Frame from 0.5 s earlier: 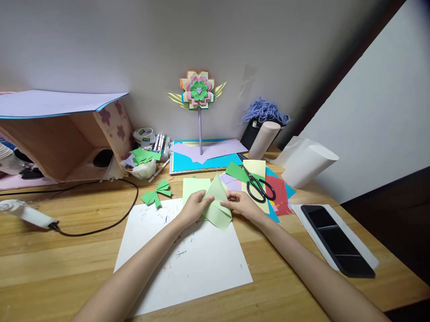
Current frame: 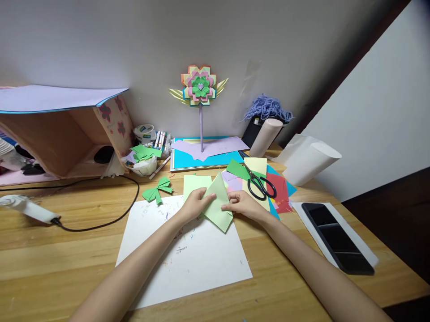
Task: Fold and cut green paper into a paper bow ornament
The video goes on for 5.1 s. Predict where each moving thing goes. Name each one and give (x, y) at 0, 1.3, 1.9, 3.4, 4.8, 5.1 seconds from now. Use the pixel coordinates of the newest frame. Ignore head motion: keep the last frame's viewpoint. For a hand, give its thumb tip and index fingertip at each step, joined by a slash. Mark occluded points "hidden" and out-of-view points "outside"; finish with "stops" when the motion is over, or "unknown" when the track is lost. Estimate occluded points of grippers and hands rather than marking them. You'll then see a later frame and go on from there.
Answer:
light green paper sheet: (218, 204) (220, 215) (220, 216) (220, 215) (218, 208) (217, 204)
left hand: (217, 194)/(214, 200) (220, 200)/(207, 207) (221, 200)/(208, 207) (220, 200)/(212, 210) (215, 193)/(212, 203) (214, 191)/(211, 200)
right hand: (222, 208)/(225, 208) (230, 186)/(232, 191) (233, 185)/(235, 189) (232, 185)/(231, 190) (222, 199)/(216, 196) (221, 202)/(216, 199)

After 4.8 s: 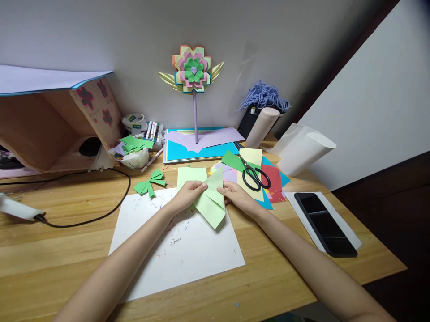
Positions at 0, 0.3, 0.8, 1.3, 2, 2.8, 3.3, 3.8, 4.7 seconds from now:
light green paper sheet: (212, 199) (211, 196) (211, 193) (210, 195) (211, 199) (212, 205) (220, 172) (198, 179) (193, 175)
left hand: (209, 185)/(206, 195) (208, 183)/(205, 192) (206, 181)/(206, 190) (208, 182)/(206, 192) (210, 185)/(206, 195) (213, 190)/(205, 200) (199, 173)/(205, 185) (211, 191)/(209, 198) (204, 188)/(203, 201)
right hand: (216, 191)/(210, 188) (215, 194)/(210, 191) (216, 197)/(215, 195) (218, 212)/(218, 205) (216, 195)/(218, 203) (220, 183)/(223, 191) (234, 173)/(236, 174) (215, 189)/(218, 187) (227, 177)/(225, 181)

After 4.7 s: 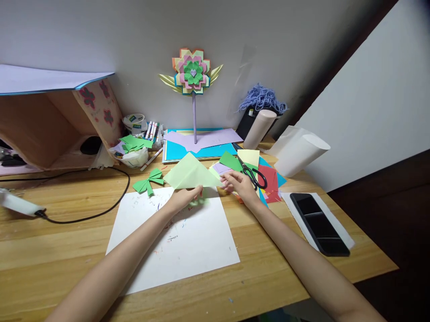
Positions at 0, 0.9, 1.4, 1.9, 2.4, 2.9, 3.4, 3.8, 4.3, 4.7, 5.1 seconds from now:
light green paper sheet: (191, 174) (204, 172) (213, 181) (207, 173) (193, 162) (195, 157) (200, 161) stops
black-handled scissors: (251, 174) (251, 174) (251, 174) (251, 174) (251, 170) (218, 202) stops
left hand: (201, 187)/(200, 199) (196, 181)/(194, 185) (196, 179)/(196, 188) (203, 180)/(201, 185) (179, 167)/(182, 174) (179, 162)/(182, 168) (186, 165)/(188, 171) stops
right hand: (224, 177)/(222, 180) (218, 187)/(225, 191) (223, 180)/(225, 185) (234, 173)/(231, 178) (245, 172)/(249, 173) (224, 194)/(210, 209) (225, 192)/(210, 208) stops

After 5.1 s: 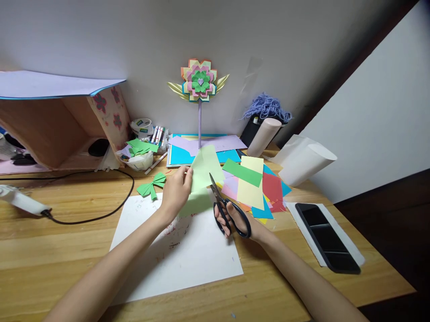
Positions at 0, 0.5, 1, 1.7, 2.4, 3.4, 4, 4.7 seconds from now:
light green paper sheet: (206, 167) (204, 168) (210, 175) (211, 178) (203, 186) (205, 194) (201, 202) (202, 206)
left hand: (192, 171)/(193, 176) (191, 170)/(192, 176) (197, 174)/(198, 182) (200, 176)/(199, 186) (197, 173)/(193, 185) (203, 179)/(201, 191) (200, 176)/(196, 188) (203, 180)/(196, 192)
right hand: (228, 202)/(217, 215) (221, 206)/(222, 216) (228, 203)/(216, 215) (226, 201)/(216, 213) (218, 207)/(216, 219) (221, 207)/(216, 220) (217, 211)/(216, 221) (230, 203)/(216, 228)

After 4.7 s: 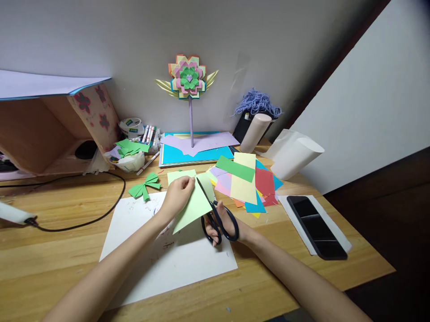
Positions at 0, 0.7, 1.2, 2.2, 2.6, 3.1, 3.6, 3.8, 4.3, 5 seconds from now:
light green paper sheet: (195, 205) (194, 207) (194, 207) (194, 205) (201, 195) (209, 189) (209, 191) (209, 192) (207, 197) (205, 189)
black-handled scissors: (215, 213) (214, 213) (214, 212) (219, 202) (239, 182) stops
left hand: (195, 178)/(188, 191) (197, 180)/(189, 193) (196, 179)/(189, 192) (194, 179)/(186, 190) (192, 180)/(189, 185) (199, 184)/(199, 182) (202, 183)/(212, 185) (200, 182)/(212, 186) (207, 194)/(206, 189) (204, 191)/(207, 188)
right hand: (221, 201)/(209, 226) (211, 206)/(208, 216) (207, 208)/(208, 217) (216, 195)/(215, 207) (240, 183)/(243, 181) (215, 194)/(217, 199) (221, 195)/(223, 202) (218, 194)/(229, 200) (222, 189)/(223, 179) (218, 198)/(215, 199)

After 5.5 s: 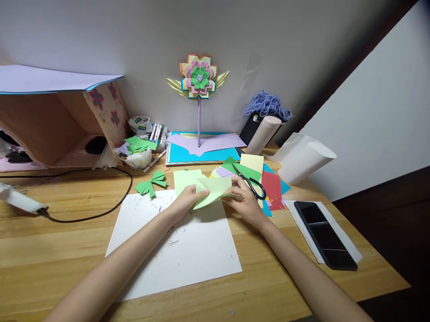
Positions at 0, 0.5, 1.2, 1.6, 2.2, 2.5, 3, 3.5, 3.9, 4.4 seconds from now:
light green paper sheet: (212, 191) (213, 203) (213, 210) (214, 209) (214, 209) (216, 207) (215, 207) stops
left hand: (210, 191)/(214, 189) (217, 200)/(219, 207) (218, 198)/(218, 212) (217, 198)/(214, 201) (217, 197)/(212, 204) (218, 201)/(214, 203) (217, 197)/(212, 205) (216, 196)/(214, 206) (216, 196)/(213, 206) (211, 193)/(210, 200)
right hand: (224, 198)/(221, 200) (221, 207)/(223, 211) (219, 199)/(223, 196) (218, 199)/(221, 201) (218, 199)/(220, 203) (221, 198)/(221, 203) (221, 196)/(220, 202) (221, 196)/(221, 202) (221, 197)/(222, 203) (221, 197)/(224, 196)

